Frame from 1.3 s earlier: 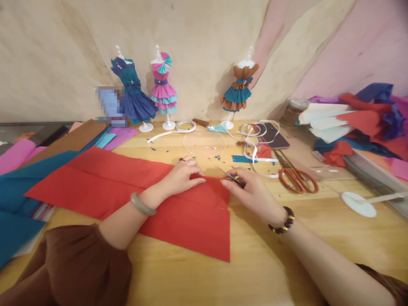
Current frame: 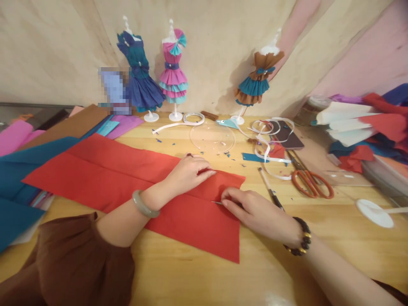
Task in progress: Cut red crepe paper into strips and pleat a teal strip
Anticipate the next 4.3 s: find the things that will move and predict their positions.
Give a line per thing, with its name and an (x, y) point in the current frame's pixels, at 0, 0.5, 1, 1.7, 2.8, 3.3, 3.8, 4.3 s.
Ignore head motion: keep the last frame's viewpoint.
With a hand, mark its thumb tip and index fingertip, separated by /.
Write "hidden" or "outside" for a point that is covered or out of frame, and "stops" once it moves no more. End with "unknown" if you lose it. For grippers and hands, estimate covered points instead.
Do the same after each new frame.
small dark thread snips: (221, 202) (221, 203) (221, 203) (218, 203) (214, 201) (213, 201) stops
right hand: (225, 200)/(226, 209) (224, 200)/(224, 208) (223, 200)/(223, 207) (221, 200)/(220, 207) (218, 199)/(216, 205) (217, 199)/(215, 205) stops

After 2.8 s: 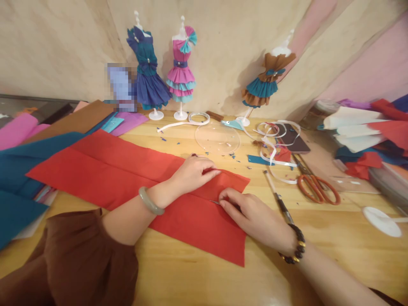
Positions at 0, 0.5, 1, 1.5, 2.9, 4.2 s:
red crepe paper sheet: (142, 179) (142, 180) (141, 179) (142, 179) (142, 179) (154, 188)
small dark thread snips: (219, 202) (218, 202) (216, 202) (215, 201) (212, 200) (228, 207)
left hand: (219, 172)/(212, 177) (220, 172)/(211, 178) (219, 172)/(210, 178) (219, 172)/(210, 178) (218, 170)/(211, 177) (197, 176)/(190, 170)
right hand: (223, 200)/(221, 206) (222, 200)/(220, 206) (221, 201)/(219, 206) (220, 201)/(217, 204) (216, 200)/(217, 203) (225, 211)/(224, 206)

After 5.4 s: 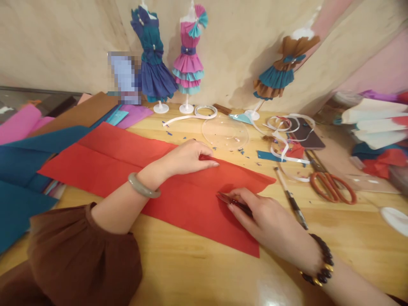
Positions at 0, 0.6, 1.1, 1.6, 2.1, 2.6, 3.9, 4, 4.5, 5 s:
small dark thread snips: (232, 201) (226, 198) (227, 197) (228, 197) (227, 196) (226, 195) (221, 191) stops
left hand: (218, 165)/(204, 168) (219, 165)/(207, 168) (218, 164)/(205, 166) (218, 163)/(201, 166) (219, 164)/(200, 166) (219, 163)/(199, 164) stops
right hand: (233, 204)/(227, 198) (226, 201)/(223, 196) (226, 198)/(222, 194) (227, 198)/(222, 193) (225, 198)/(220, 194) (224, 197)/(221, 194) (223, 193)/(223, 200) stops

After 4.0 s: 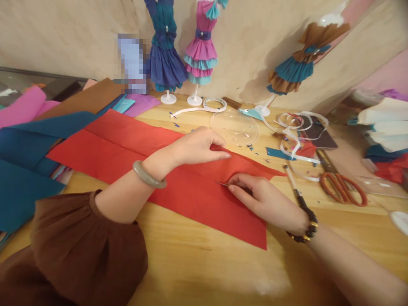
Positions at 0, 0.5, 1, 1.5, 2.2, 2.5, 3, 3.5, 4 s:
right hand: (231, 187)/(231, 194) (230, 187)/(231, 194) (230, 187)/(230, 193) (232, 188)/(228, 193) (229, 186)/(226, 192) (229, 186)/(225, 191) (226, 184)/(223, 190) (226, 183)/(221, 187) (218, 182)/(213, 182)

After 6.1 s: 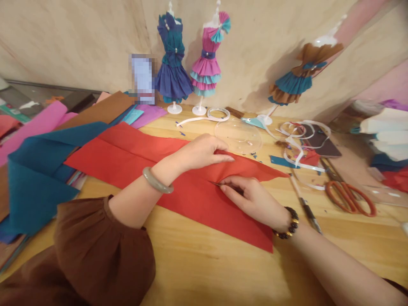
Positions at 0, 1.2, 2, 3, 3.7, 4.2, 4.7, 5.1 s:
small dark thread snips: (223, 185) (226, 184) (224, 182) (221, 180) (217, 179) stops
right hand: (223, 187)/(219, 193) (221, 186)/(217, 191) (218, 184)/(215, 189) (215, 183)/(214, 189) (212, 182)/(217, 192) (208, 181)/(217, 193) (210, 182)/(220, 193) (211, 183)/(219, 194)

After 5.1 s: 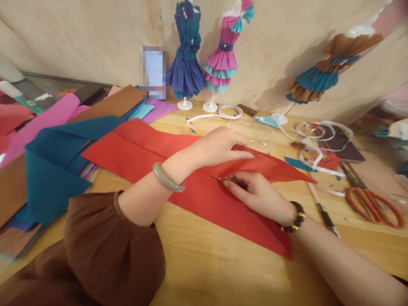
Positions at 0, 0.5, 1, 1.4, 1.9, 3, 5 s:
red crepe paper sheet: (191, 178) (192, 178) (192, 179) (192, 179) (192, 179) (209, 185) (188, 190)
small dark thread snips: (228, 179) (225, 178) (225, 178) (225, 178) (225, 178) (274, 207) (274, 174)
left hand: (253, 156)/(235, 160) (255, 157)/(241, 161) (255, 157)/(241, 161) (254, 157)/(238, 162) (255, 158)/(240, 162) (193, 184)/(193, 160) (93, 184)/(82, 164)
right hand: (224, 183)/(231, 194) (220, 181)/(228, 193) (220, 180)/(223, 191) (218, 180)/(220, 188) (217, 179)/(220, 189) (269, 215)/(258, 196) (272, 179)/(263, 169)

